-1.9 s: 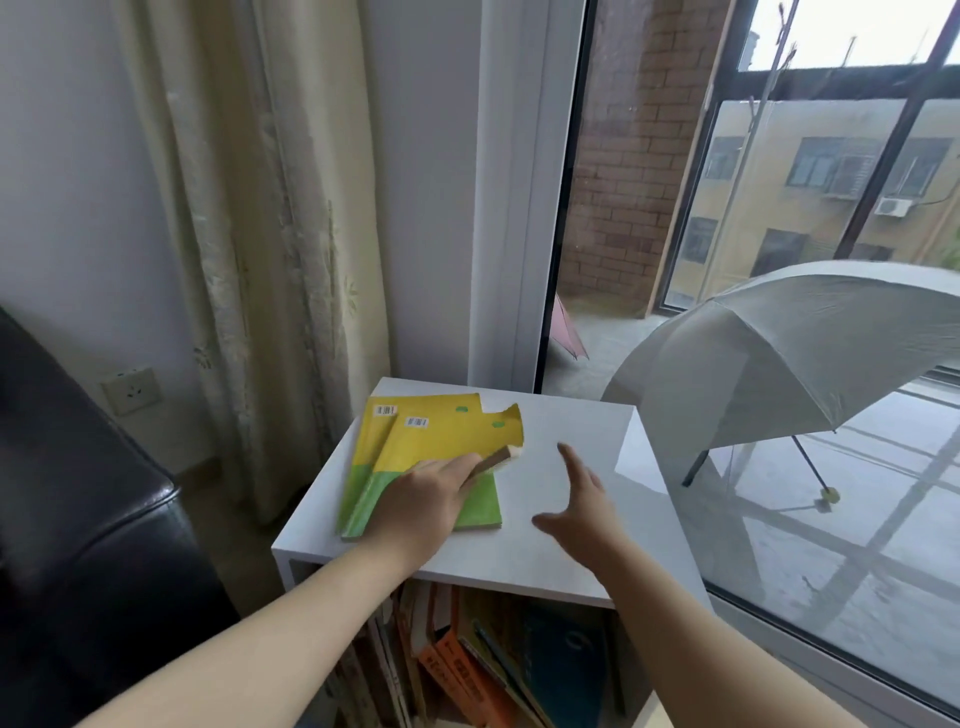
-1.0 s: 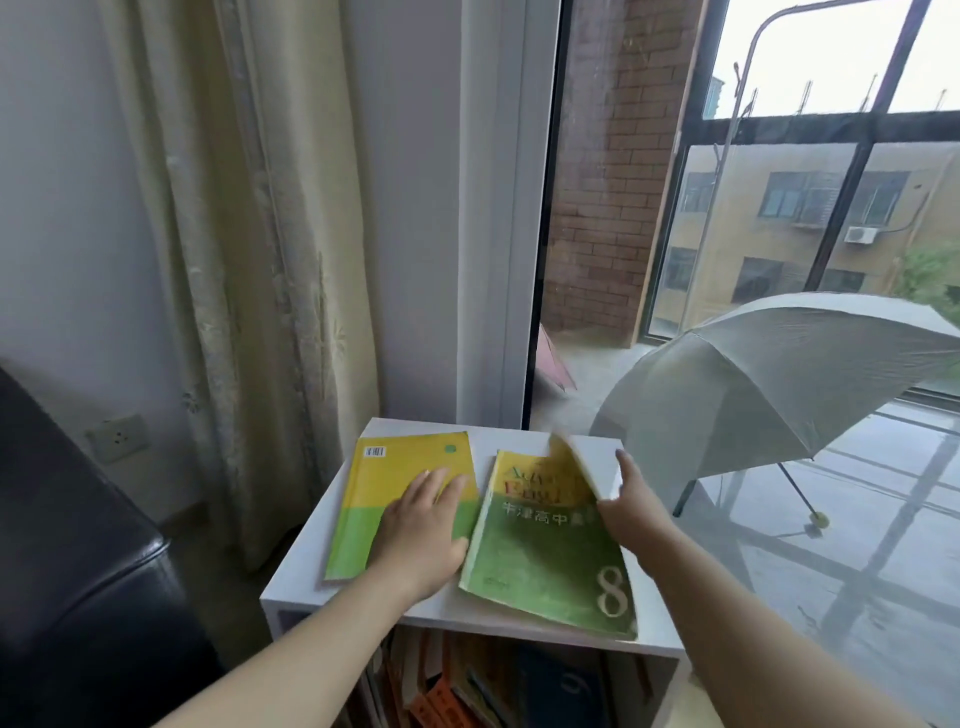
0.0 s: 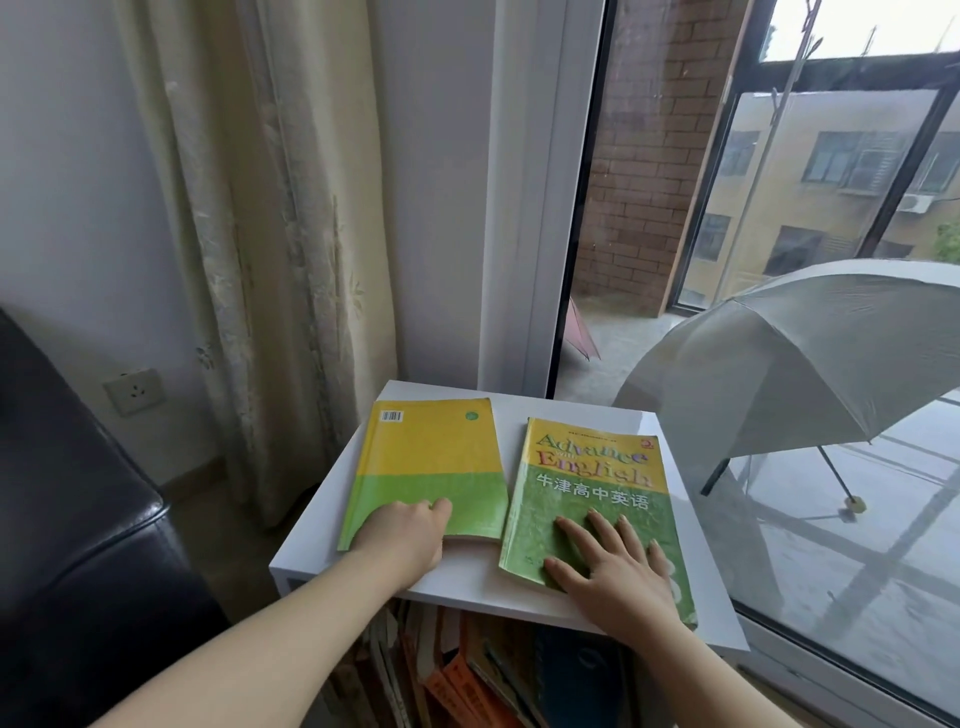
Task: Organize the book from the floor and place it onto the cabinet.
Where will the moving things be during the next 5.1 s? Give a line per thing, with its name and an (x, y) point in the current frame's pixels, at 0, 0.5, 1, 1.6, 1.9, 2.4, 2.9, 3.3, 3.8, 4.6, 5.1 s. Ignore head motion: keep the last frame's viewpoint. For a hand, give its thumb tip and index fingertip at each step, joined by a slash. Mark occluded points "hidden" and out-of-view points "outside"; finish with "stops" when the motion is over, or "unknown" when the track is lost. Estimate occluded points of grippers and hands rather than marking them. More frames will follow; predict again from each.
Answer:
yellow-green English textbook, volume 8: (594, 510) (594, 510) (594, 510) (594, 510) (594, 510) (594, 510) (606, 401) (627, 327) (561, 464) outside (540, 726)
yellow-green English textbook, volume 7: (429, 470) (435, 498) (464, 456) (528, 569) (544, 537) (596, 569) (588, 568) (574, 470) (552, 484) outside outside
left hand: (427, 523)/(432, 500) (411, 518)/(375, 496) (404, 446)/(417, 452) (442, 516)/(405, 507) (474, 505)/(481, 443) (520, 521)/(505, 515) (525, 480)/(513, 475) (500, 415)/(477, 412) (495, 450)/(491, 428) (485, 667)/(489, 638) outside/(513, 703)
right hand: (545, 549)/(556, 505) (555, 558)/(565, 514) (558, 558)/(567, 516) (619, 520)/(610, 520) (620, 524)/(612, 522) (642, 544)/(670, 519) (593, 546)/(623, 523) (602, 430)/(614, 412) (573, 491)/(577, 472) (613, 701)/(600, 665) outside/(598, 710)

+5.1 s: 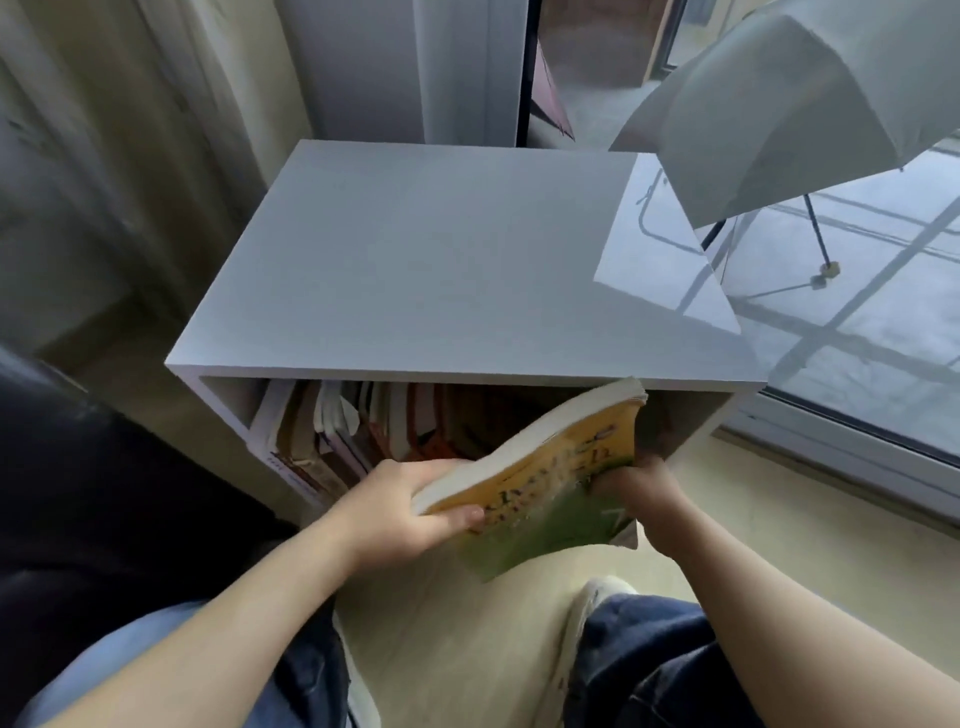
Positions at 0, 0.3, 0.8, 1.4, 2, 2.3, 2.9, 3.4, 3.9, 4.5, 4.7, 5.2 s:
yellow-green English textbook, volume 8: (540, 477) (489, 520) (515, 495) (492, 450) (592, 457) (606, 464) (583, 445) (534, 456) (536, 465) (533, 459) stops
yellow-green English textbook, volume 7: (546, 489) (498, 535) (521, 498) (495, 447) (607, 450) (621, 457) (600, 437) (548, 450) (548, 459) (546, 452) stops
left hand: (488, 506)/(500, 467) (466, 474)/(474, 468) (469, 435)/(476, 433) (435, 430)/(437, 418) (444, 422)/(470, 420) (487, 458)/(492, 404) (457, 489)/(479, 444) (465, 517)/(464, 463) (453, 522)/(466, 469) (480, 490)/(479, 456) (466, 485)/(463, 456) (470, 510)/(491, 515)
right hand: (594, 487)/(589, 464) (540, 496)/(546, 467) (571, 502)/(573, 534) (565, 463)/(591, 420) (597, 440)/(600, 419) (612, 417)/(622, 399) (584, 421)/(582, 406) (508, 488)/(511, 456) (572, 496)/(566, 496) (527, 466)/(525, 464) (529, 460)/(511, 476) (524, 465)/(519, 459)

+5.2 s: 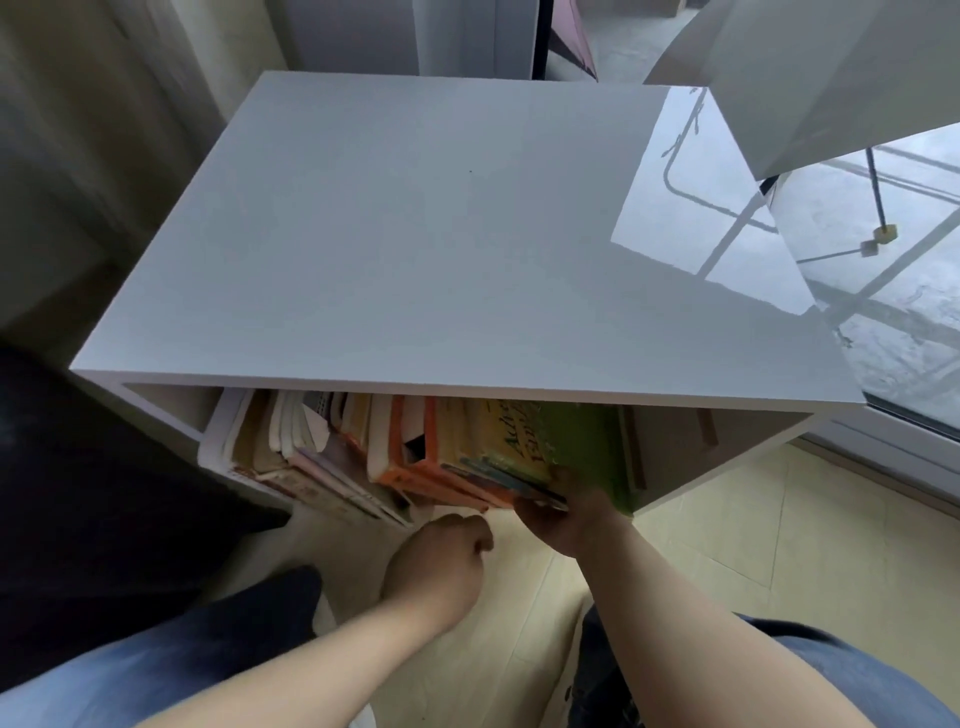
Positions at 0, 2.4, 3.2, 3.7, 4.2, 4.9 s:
yellow-green English textbook, volume 8: (537, 456) (526, 456) (540, 453) (536, 451) (537, 447) (561, 465)
left hand: (467, 523)/(492, 527) (363, 462)/(436, 455) (487, 454)/(474, 491) (471, 494)/(473, 489) (486, 474)/(496, 463) (484, 427)/(493, 406)
right hand: (531, 466)/(526, 458) (528, 467)/(534, 464) (544, 478)/(535, 477) (557, 482)/(548, 471) (551, 473)/(558, 472) (570, 462)/(568, 466)

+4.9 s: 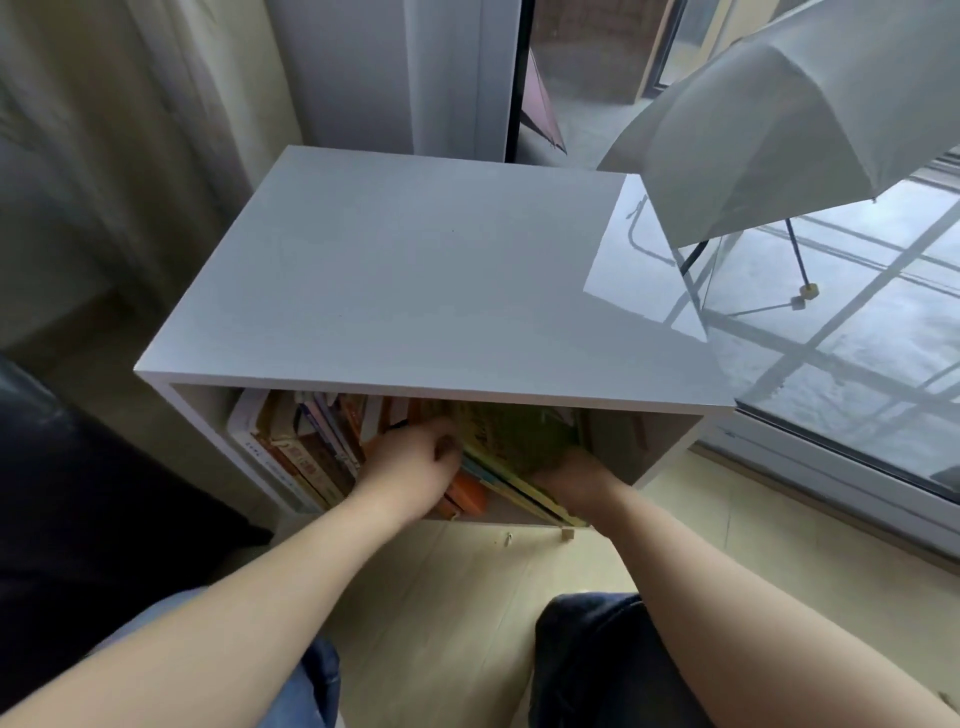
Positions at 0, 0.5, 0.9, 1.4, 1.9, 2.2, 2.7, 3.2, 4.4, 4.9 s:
yellow-green English textbook, volume 8: (518, 458) (498, 446) (489, 446) (547, 457) stops
yellow-green English textbook, volume 7: (528, 447) (519, 443) (517, 443) (511, 447) (499, 509) (508, 573) (519, 366) (525, 113) (455, 298) (452, 293)
left hand: (458, 433)/(466, 418) (454, 502)/(452, 443) (452, 503)/(455, 452) (452, 491)/(455, 452) (459, 468)/(471, 463) (466, 497)/(456, 487) (630, 291)/(546, 124) (424, 79)/(419, 68) (538, 276)/(521, 291) (371, 243)/(412, 265)
right hand: (530, 468)/(529, 472) (470, 487)/(476, 454) (488, 470)/(483, 445) (475, 450)/(479, 438) (464, 451)/(474, 454) (462, 473)/(480, 485) (593, 55)/(618, 115) (661, 31)/outside (596, 324)/(585, 286) (596, 322)/(579, 289)

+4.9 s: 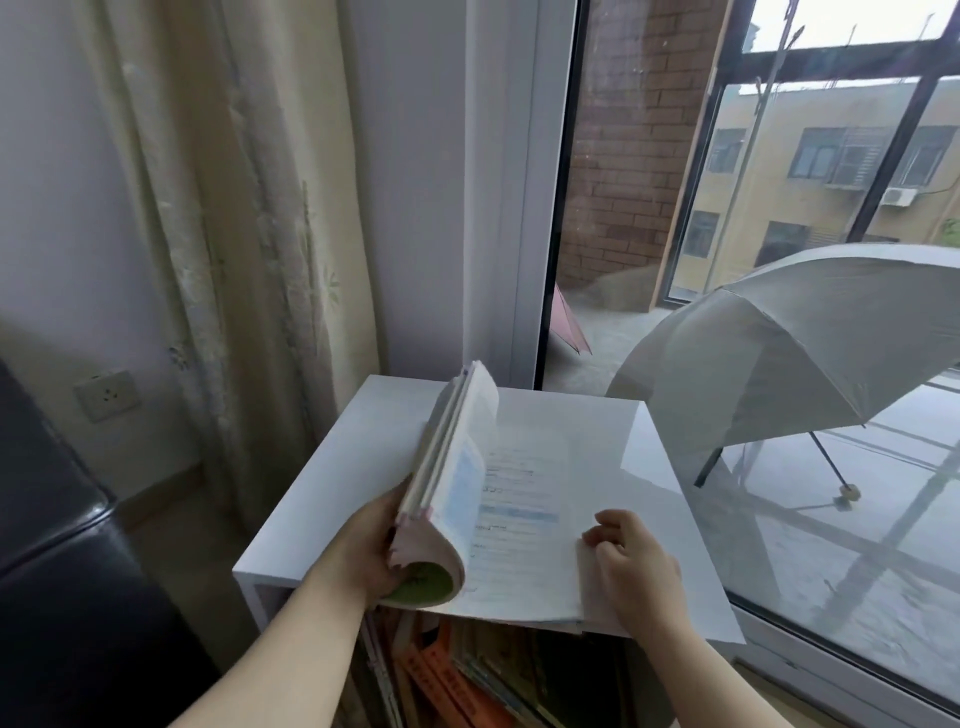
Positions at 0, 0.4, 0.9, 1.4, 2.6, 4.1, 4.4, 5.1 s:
yellow-green English textbook, volume 7: (487, 518) (484, 512) (488, 513) (492, 514) (486, 577) (507, 681) (571, 683) (567, 684)
left hand: (430, 477)/(459, 494) (412, 499)/(416, 497) (416, 497)/(434, 478) (471, 526)/(427, 473) (444, 610)/(445, 580) (454, 632)/(440, 618) (524, 667)/(535, 692) (513, 689)/(512, 671)
right hand: (609, 544)/(594, 512) (611, 546)/(593, 513) (610, 541)/(593, 509) (589, 520)/(580, 511) (546, 641)/(537, 630) outside outside outside

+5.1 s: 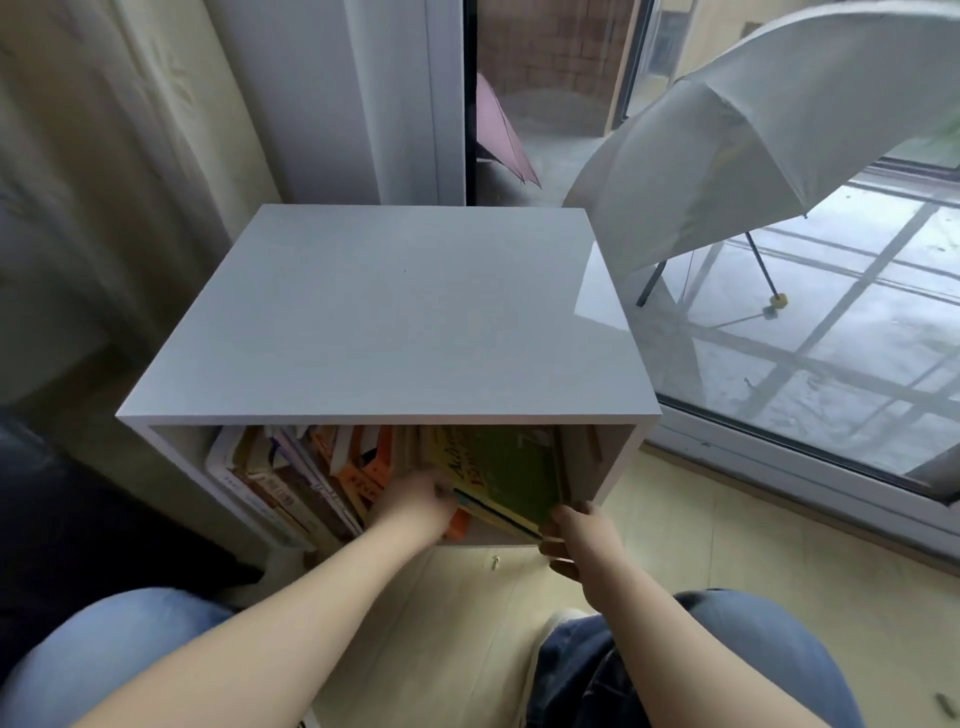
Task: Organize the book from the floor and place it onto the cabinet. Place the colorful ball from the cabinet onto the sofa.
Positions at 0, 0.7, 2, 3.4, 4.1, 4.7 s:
left hand: (451, 485)/(452, 472) (463, 277)/(479, 280) unknown
right hand: (554, 511)/(548, 504) (551, 301)/(541, 300) unknown

